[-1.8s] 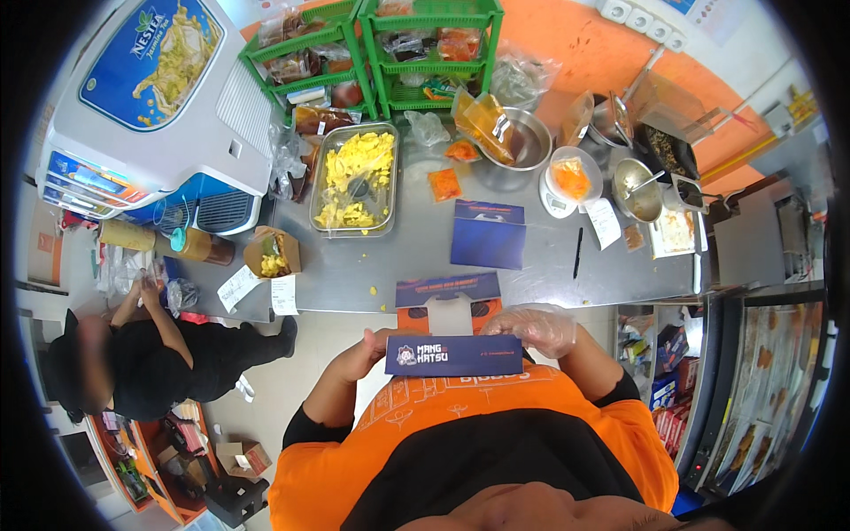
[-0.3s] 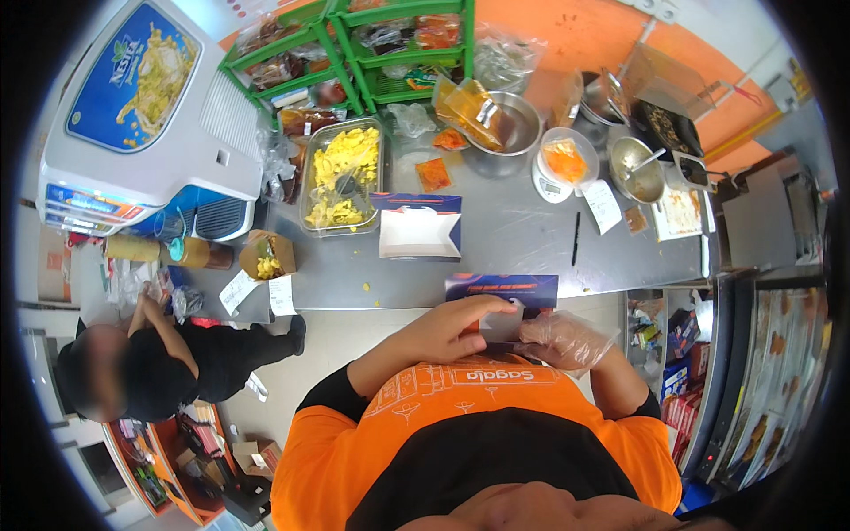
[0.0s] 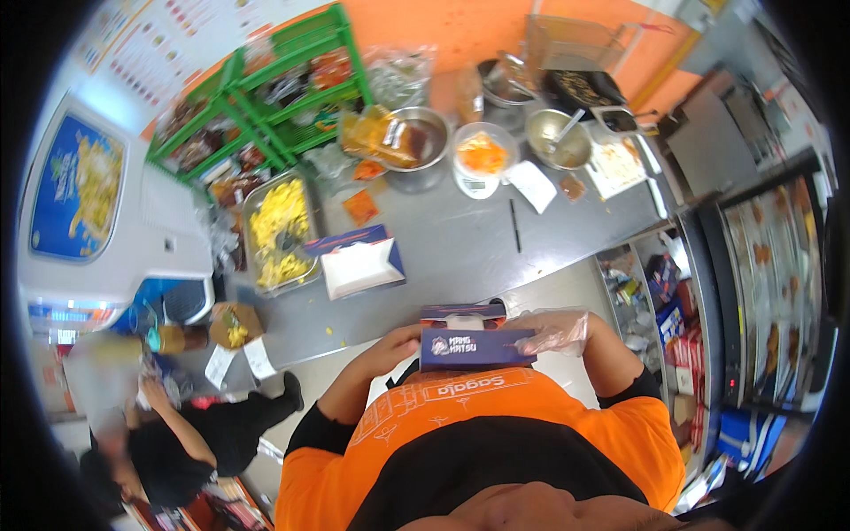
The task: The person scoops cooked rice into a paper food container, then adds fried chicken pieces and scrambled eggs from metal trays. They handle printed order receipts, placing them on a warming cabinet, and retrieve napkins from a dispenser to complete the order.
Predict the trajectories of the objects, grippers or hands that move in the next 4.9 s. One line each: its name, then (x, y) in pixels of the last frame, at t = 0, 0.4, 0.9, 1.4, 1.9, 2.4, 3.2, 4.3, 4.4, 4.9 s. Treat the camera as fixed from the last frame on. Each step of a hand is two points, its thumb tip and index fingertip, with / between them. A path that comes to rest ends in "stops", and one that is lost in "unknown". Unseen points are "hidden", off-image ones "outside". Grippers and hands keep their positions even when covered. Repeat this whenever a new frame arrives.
purple paper food box: (471, 340) (460, 251) (475, 235) stops
blue cooler lid: hidden (774, 429) (774, 429) (774, 429) (772, 410) (793, 424) hidden (781, 417) (772, 415) (778, 433)
white wrapped rice portion: hidden hidden hidden hidden hidden hidden (710, 417) hidden hidden (729, 441)
white wrapped rice portion: hidden hidden hidden hidden hidden hidden (714, 428) hidden hidden (730, 445)
left hand: (414, 341)/(438, 336) (439, 310)/(435, 302) (390, 252)/(386, 224) (652, 347)/(671, 320) (752, 427)/(756, 436) unknown
right hand: (519, 349)/(501, 338) (512, 301)/(521, 299) (574, 424)/(570, 426) (704, 469)/(709, 467) (762, 448)/(756, 449) unknown

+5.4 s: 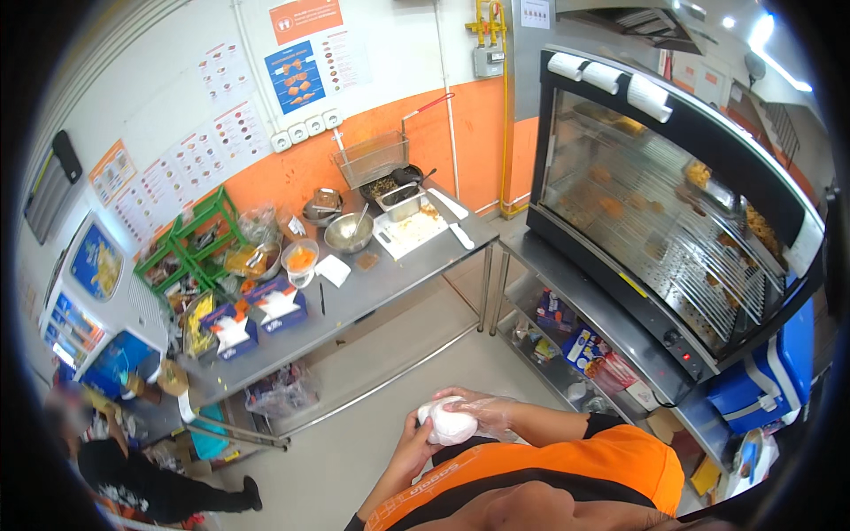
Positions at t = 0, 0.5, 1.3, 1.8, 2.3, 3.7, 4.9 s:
white wrapped rice portion: (442, 417) (252, 353) hidden hidden hidden hidden hidden
white wrapped rice portion: (457, 427) (314, 323) hidden hidden hidden hidden hidden
long printed receipt: (332, 271) (332, 271) (332, 271) (332, 271) (336, 288) (541, 194) (502, 126)
left hand: (428, 416)/(429, 408) (256, 351)/(249, 348) (254, 361)/(247, 356) (308, 309)/(320, 305) (329, 284)/(313, 284) (504, 182)/(512, 180) (507, 121)/(519, 122)
right hand: (443, 406)/(434, 398) (316, 322)/(321, 316) (307, 335)/(312, 337) (459, 241)/(462, 240) (517, 284)/(515, 283) (579, 210)/(574, 201) (592, 75)/(588, 56)

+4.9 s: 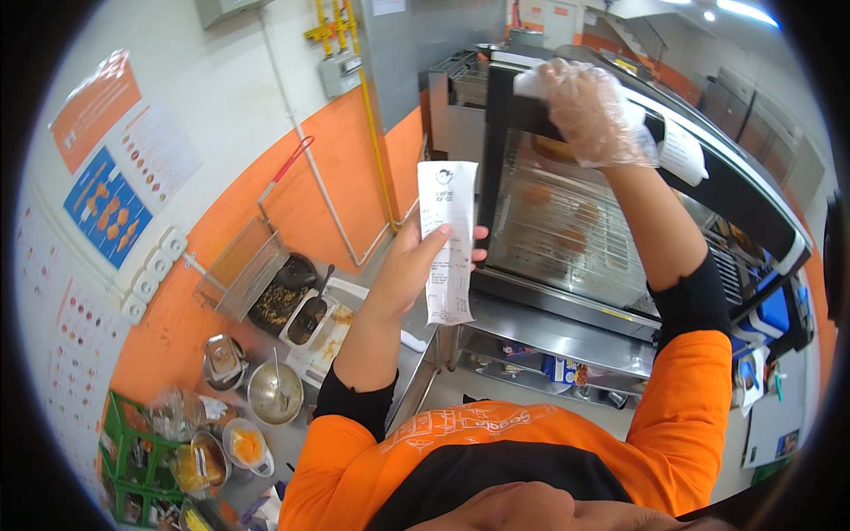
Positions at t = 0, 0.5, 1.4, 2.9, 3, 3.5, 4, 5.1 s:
long printed receipt: (448, 242) (491, 161) (528, 144) (520, 134) (519, 130) (525, 132) (531, 136) (531, 142)
curled printed receipt: (534, 84) (713, 86) (546, 71) (551, 70) (568, 58) (600, 102) (608, 96) (678, 300)
left hand: (446, 222)/(457, 206) (493, 141)/(472, 104) (521, 103)/(512, 76) (522, 108)/(526, 84) (523, 108)/(528, 81) (540, 100)/(546, 79) (558, 96)/(554, 78) (519, 83)/(520, 76)
right hand: (558, 98)/(550, 67) (718, 106)/(722, 80) (565, 78)/(552, 61) (571, 85)/(566, 62) (581, 78)/(574, 51) (623, 115)/(607, 81) (628, 107)/(615, 63) (653, 305)/(657, 287)

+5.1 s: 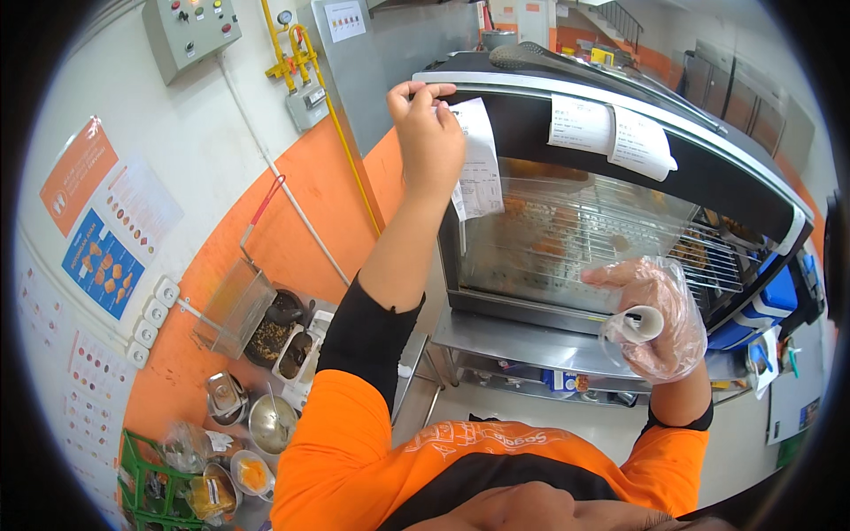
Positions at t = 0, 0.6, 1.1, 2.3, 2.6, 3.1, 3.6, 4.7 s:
long printed receipt: (475, 159) (459, 137) (444, 145) (463, 145) (467, 147) (457, 146) stops
curled printed receipt: (640, 324) (536, 212) (454, 134) (503, 180) (570, 245) (492, 285) (486, 306) (458, 323)
left hand: (449, 100)/(450, 92) (450, 71)/(423, 49) (450, 72)/(418, 48) (450, 115)/(461, 88) (460, 116)/(461, 81) (507, 325)/(498, 288) (476, 322)/(478, 304) (404, 346)/(394, 343)
right hand: (609, 333)/(614, 311) (542, 236)/(533, 195) (463, 151)/(466, 114) (504, 203)/(512, 154) (559, 257)/(558, 213) (507, 311)/(511, 278) (496, 299)/(502, 293) (513, 287)/(508, 286)

